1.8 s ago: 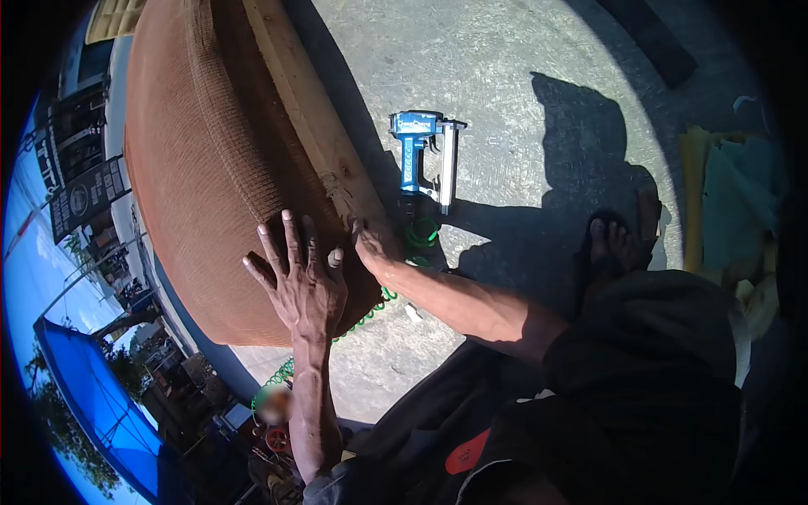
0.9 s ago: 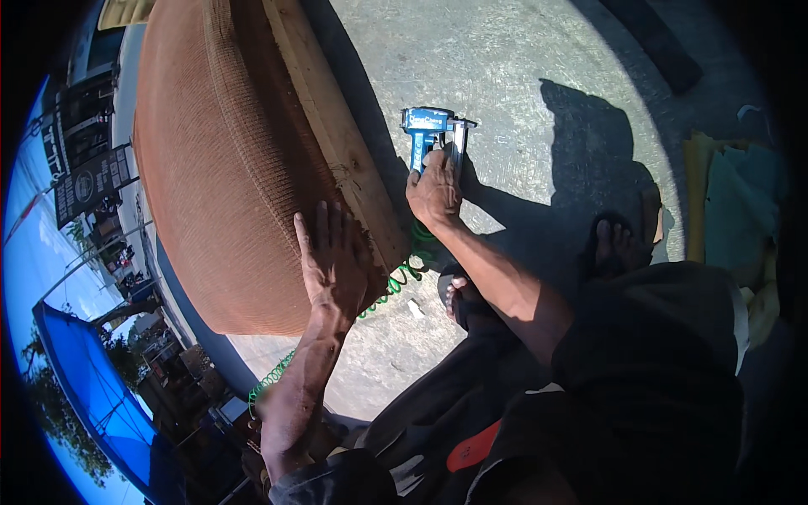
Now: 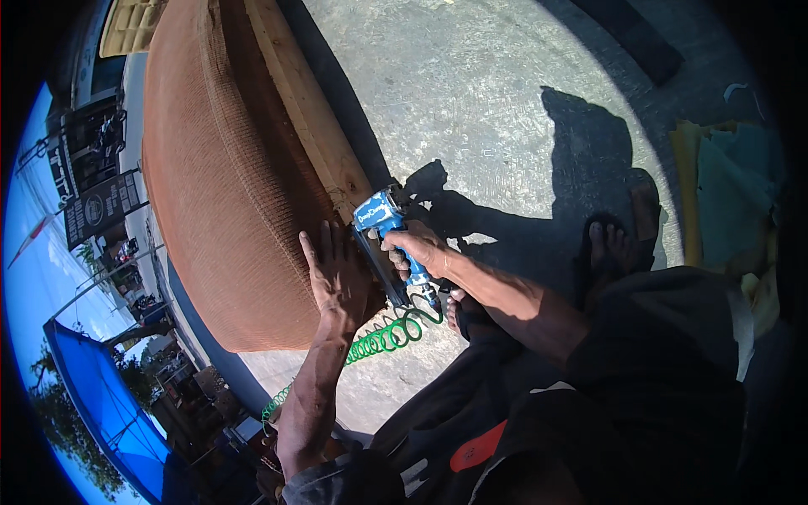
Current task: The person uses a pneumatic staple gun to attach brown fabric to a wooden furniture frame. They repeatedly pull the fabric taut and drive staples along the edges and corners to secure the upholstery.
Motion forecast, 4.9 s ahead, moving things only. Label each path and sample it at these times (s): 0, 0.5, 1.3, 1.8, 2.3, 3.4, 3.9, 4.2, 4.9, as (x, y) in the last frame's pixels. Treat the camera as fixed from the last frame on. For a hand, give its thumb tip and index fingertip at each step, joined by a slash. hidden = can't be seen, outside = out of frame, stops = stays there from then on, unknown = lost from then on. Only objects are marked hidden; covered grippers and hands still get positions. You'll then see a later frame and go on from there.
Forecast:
blue pneumatic staple gun: (389, 234) (390, 242) (437, 182) (420, 194) (420, 194) (423, 288) (416, 289) (419, 282) (412, 280)
wooden furniture frame covered in brown fabric: (246, 177) (248, 181) (259, 197) (253, 200) (250, 204) (263, 193) (254, 179) (258, 177) (257, 185)
left hand: (366, 264)/(350, 236) (365, 264)/(353, 241) (327, 280)/(295, 253) (330, 285)/(297, 260) (376, 294)/(361, 265) (371, 300)/(365, 274) (370, 296)/(361, 270) (373, 317)/(361, 282) (374, 303)/(365, 273)
right hand: (383, 242)/(389, 250) (389, 253)/(398, 261) (436, 208)/(448, 171) (383, 261)/(390, 258) (381, 271)/(385, 262) (414, 306)/(415, 301) (405, 302)/(406, 302) (407, 296)/(415, 299) (401, 296)/(399, 293)

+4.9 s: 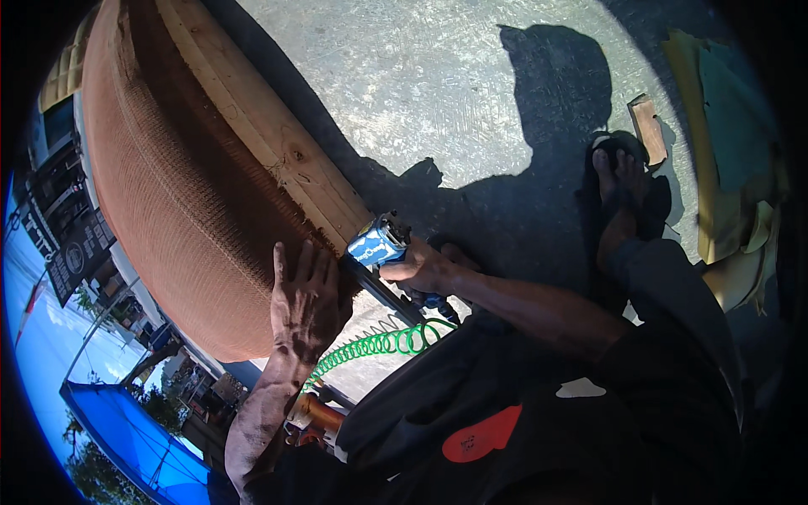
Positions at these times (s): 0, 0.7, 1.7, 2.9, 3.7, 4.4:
blue pneumatic staple gun: (385, 252) (379, 238) (394, 255) (414, 113) (375, 91) (375, 91)
wooden furniture frame covered in brown fabric: (202, 187) (206, 179) (217, 201) (169, 181) (169, 181) (170, 157)
left hand: (347, 288)/(329, 256) (346, 293)/(333, 258) (366, 323)/(357, 297) (195, 207)/(164, 197) (143, 121)/(128, 112) (195, 93)/(179, 72)
right hand: (378, 272)/(377, 269) (372, 261)/(383, 266) (395, 275)/(411, 281) (431, 132)/(437, 91) (196, 43)/(227, 42) (202, 66)/(219, 78)

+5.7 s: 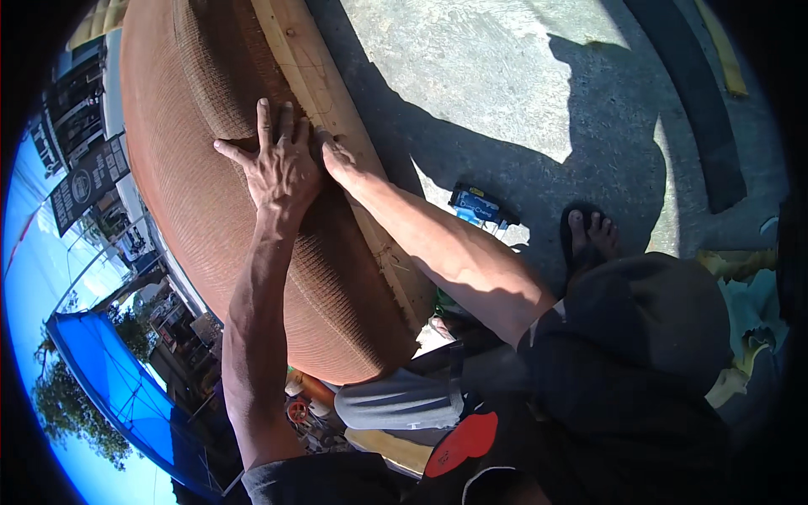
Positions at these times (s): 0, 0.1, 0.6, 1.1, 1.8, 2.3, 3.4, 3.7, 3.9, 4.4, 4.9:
blue pneumatic staple gun: (480, 211) (480, 211) (480, 211) (480, 211) (481, 215) (470, 236) stops
wooden furniture frame covered in brown fabric: (259, 183) (259, 193) (248, 149) (249, 146) (268, 162) (208, 212) (257, 279) (258, 308) (264, 281) (264, 313) (264, 307)
left hand: (308, 147)/(299, 113) (300, 151)/(299, 113) (302, 144)/(278, 101) (311, 151)/(295, 116) (314, 152)/(303, 114) (242, 187)/(211, 161) (335, 327)/(335, 306) (313, 326)/(312, 307) (315, 338)/(310, 319) (319, 334)/(320, 314) (318, 315)/(324, 296)
right hand: (320, 126)/(327, 138) (308, 115)/(307, 130) (322, 100)/(334, 116) (341, 130)/(348, 139) (436, 242)/(452, 242) (414, 170)/(424, 178) (279, 256)/(249, 220) (329, 357)/(298, 334) (178, 260)/(157, 237) (299, 346)/(277, 333) (325, 358)/(299, 350)

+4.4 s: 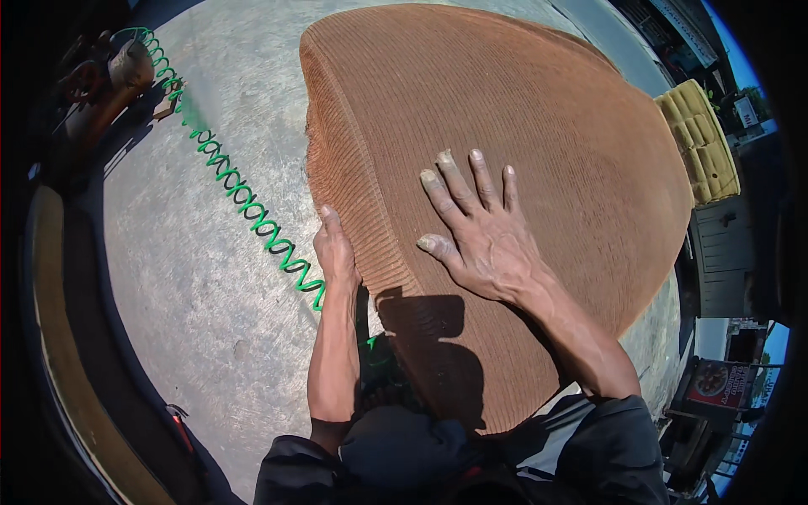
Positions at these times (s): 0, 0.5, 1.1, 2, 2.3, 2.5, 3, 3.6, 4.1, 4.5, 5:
blue pneumatic staple gun: (513, 397) (513, 397) (513, 397) (513, 397) (513, 397) (513, 397) (513, 397) (513, 397) (513, 397) (513, 397) (562, 443)
wooden furniture frame covered in brown fabric: (499, 189) (510, 199) (513, 191) (562, 202) (567, 210) (572, 219) (615, 321) (604, 364) (607, 381) (612, 384) (601, 412)
left hand: (324, 205)/(350, 202) (343, 194)/(372, 209) (345, 188)/(367, 199) (288, 31)/(300, 37) (296, 26)/(319, 35) (295, 33)/(320, 38) (330, 164)/(347, 162) (622, 363)/(639, 338) (591, 436)/(607, 431) (563, 438)/(574, 436) (563, 428)/(573, 427)
right hand: (426, 237)/(434, 176) (382, 284)/(383, 212) (375, 294)/(370, 260) (441, 393)/(480, 386) (437, 391)/(472, 383) (448, 397)/(481, 386) (585, 452)/(589, 448) (569, 434)/(559, 420) (556, 442)/(550, 428) (561, 418)/(556, 407) (562, 429)/(555, 430)

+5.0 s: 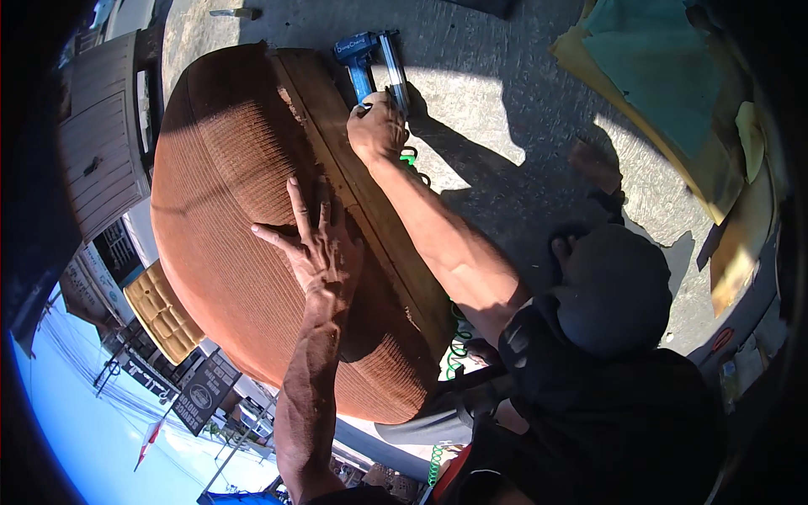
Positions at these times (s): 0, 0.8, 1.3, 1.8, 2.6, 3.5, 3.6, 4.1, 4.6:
blue pneumatic staple gun: (370, 69) (367, 55) (367, 55) (367, 55) (336, 58) (313, 67) (314, 50) (365, 92) (415, 115)
wooden furniture frame covered in brown fabric: (284, 234) (268, 225) (254, 208) (258, 199) (272, 196) (271, 186) (271, 190) (269, 206) (280, 232)
left hand: (350, 229)/(334, 192) (343, 202)/(318, 161) (271, 82)/(259, 55) (271, 94)/(265, 62) (280, 103)/(268, 69) (274, 86)/(266, 57) (272, 90)/(264, 62) (277, 96)/(267, 71) (191, 154)/(176, 137)
right hand: (359, 104)/(373, 99) (262, 55)/(279, 57) (284, 62)/(285, 62) (275, 68)/(282, 65) (336, 87)/(351, 85) (314, 81)/(325, 89) (314, 68)/(322, 76) (375, 121)/(381, 86) (321, 144)/(337, 138)

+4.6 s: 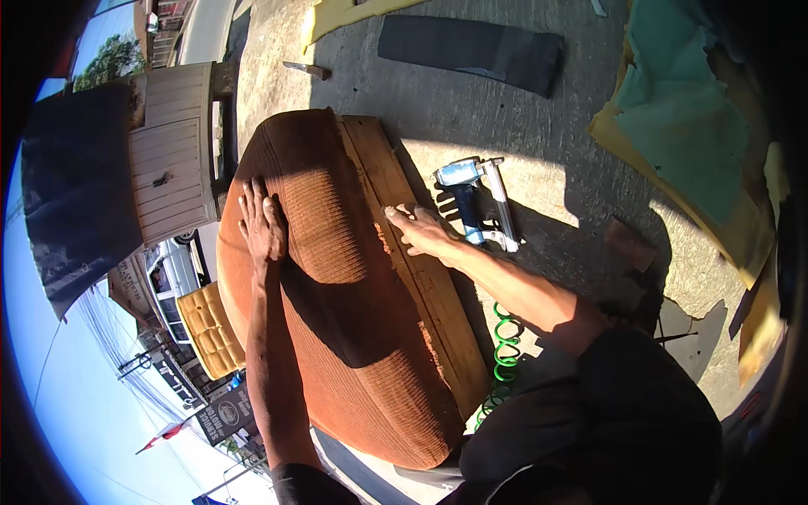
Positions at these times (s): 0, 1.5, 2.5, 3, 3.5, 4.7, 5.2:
blue pneumatic staple gun: (472, 192) (438, 176) (403, 166) (510, 237) (493, 252) (493, 252) (487, 247)
wooden furniture frame covered in brown fabric: (341, 284) (340, 270) (339, 271) (333, 312) (333, 312) (345, 320) (341, 313)
left hand: (267, 198)/(254, 179) (397, 224)/(378, 192) (402, 227)/(385, 194) (303, 317)/(279, 294) (329, 403)/(311, 388) (463, 375)/(473, 369) (444, 366)/(447, 359)
right hand: (386, 212)/(401, 205) (433, 205)/(461, 166) (408, 185)/(415, 188) (519, 260)/(511, 226) (373, 342)/(412, 295) (474, 308)/(477, 301) (461, 288)/(471, 284)

